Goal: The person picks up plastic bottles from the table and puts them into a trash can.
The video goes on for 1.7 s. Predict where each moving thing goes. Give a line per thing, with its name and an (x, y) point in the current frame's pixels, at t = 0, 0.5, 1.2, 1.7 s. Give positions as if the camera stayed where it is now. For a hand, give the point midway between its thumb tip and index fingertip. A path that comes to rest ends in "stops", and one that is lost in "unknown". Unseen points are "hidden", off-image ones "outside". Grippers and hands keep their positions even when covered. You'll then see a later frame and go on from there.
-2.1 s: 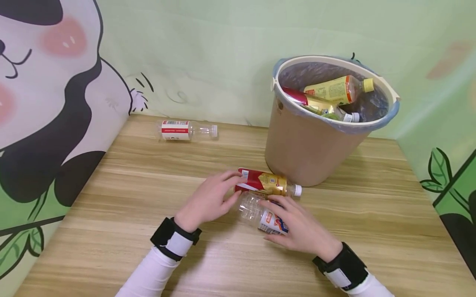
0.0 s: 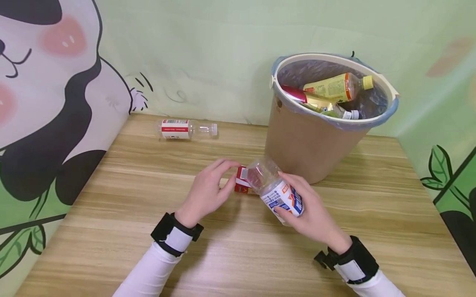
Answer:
clear bottle with blue and white label: (274, 190) (284, 166) (330, 68) (363, 44)
right hand: (272, 189) (280, 169) (327, 75) (357, 47)

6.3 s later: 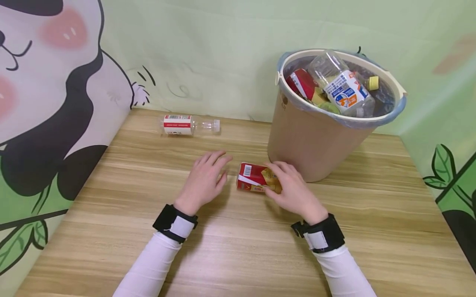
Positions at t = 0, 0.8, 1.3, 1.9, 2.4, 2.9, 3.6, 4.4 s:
red and gold bottle: (264, 179) (260, 184) (258, 184) (257, 182) (258, 171) (263, 169) (274, 146) (327, 33)
left hand: (228, 164) (231, 165) (233, 166) (231, 163) (227, 155) (229, 155) (234, 147) (242, 143)
right hand: (260, 174) (254, 181) (254, 183) (252, 180) (254, 170) (261, 163) (273, 143) (317, 41)

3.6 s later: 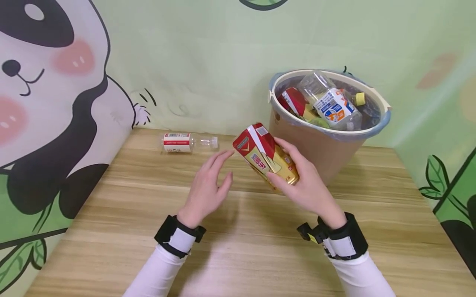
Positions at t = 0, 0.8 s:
red and gold bottle: (267, 158) (308, 55)
right hand: (266, 155) (301, 62)

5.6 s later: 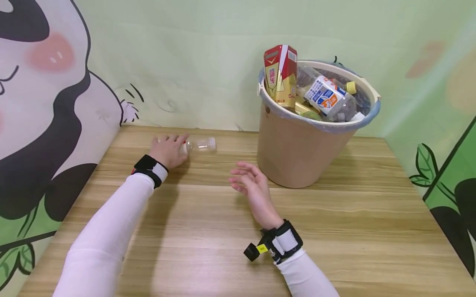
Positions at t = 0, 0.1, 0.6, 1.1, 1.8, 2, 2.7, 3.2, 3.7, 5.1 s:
clear bottle with white and red peach label: (186, 146) (188, 149) (197, 164) (208, 167) (227, 166) (228, 166) (234, 165) (239, 165) (241, 147) (308, 80)
left hand: (189, 144) (191, 147) (200, 162) (209, 164) (222, 157) (222, 157) (220, 157) (223, 159) (216, 155) (216, 158)
right hand: (235, 168) (236, 168) (243, 166) (248, 165) (246, 164) (244, 163) (239, 161) (240, 163) (242, 149) (312, 80)

